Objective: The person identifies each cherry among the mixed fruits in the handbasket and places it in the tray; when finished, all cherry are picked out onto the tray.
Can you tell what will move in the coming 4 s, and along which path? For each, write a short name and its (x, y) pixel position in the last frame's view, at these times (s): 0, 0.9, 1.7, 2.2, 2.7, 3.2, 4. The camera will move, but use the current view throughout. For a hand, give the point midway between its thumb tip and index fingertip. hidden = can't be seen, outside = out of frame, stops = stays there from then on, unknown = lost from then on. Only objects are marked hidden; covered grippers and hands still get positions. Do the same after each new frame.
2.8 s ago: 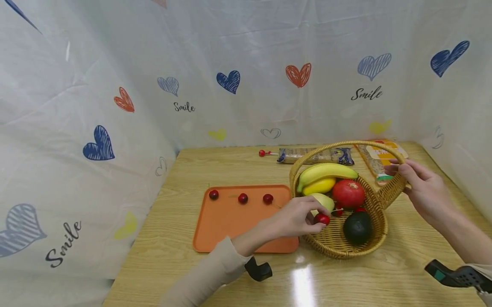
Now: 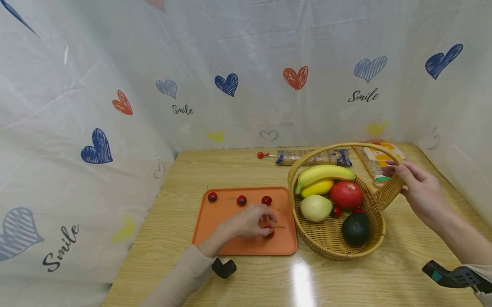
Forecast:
left hand: (272, 229) (310, 222) (336, 210) (340, 212) (336, 213) (333, 219) (337, 219)

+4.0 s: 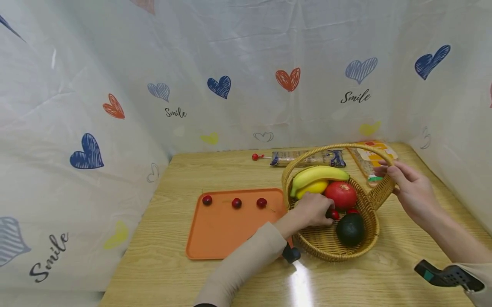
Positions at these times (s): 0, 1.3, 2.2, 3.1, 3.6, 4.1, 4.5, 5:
red cherry: (334, 215) (326, 209) (302, 218) (260, 221) (242, 226) (234, 230) stops
left hand: (332, 220) (327, 213) (302, 223) (261, 227) (243, 231) (234, 235) stops

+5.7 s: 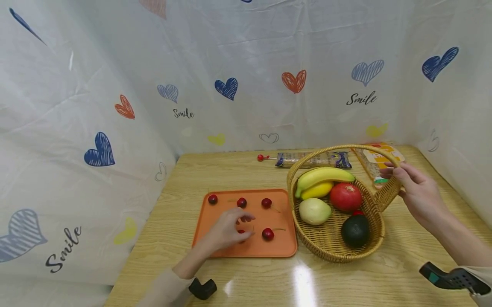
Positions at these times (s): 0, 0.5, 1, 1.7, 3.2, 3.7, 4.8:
left hand: (252, 229) (280, 225) (305, 225) (342, 215) (365, 214) (361, 223) (363, 214)

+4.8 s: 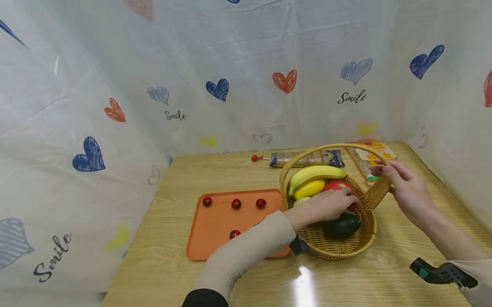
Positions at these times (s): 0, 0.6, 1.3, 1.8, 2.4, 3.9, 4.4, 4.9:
red cherry: (351, 207) (343, 204) (331, 209) (303, 203) (248, 196) (207, 227) (208, 231) (209, 232)
left hand: (355, 211) (346, 207) (337, 213) (306, 207) (250, 200) (209, 231) stops

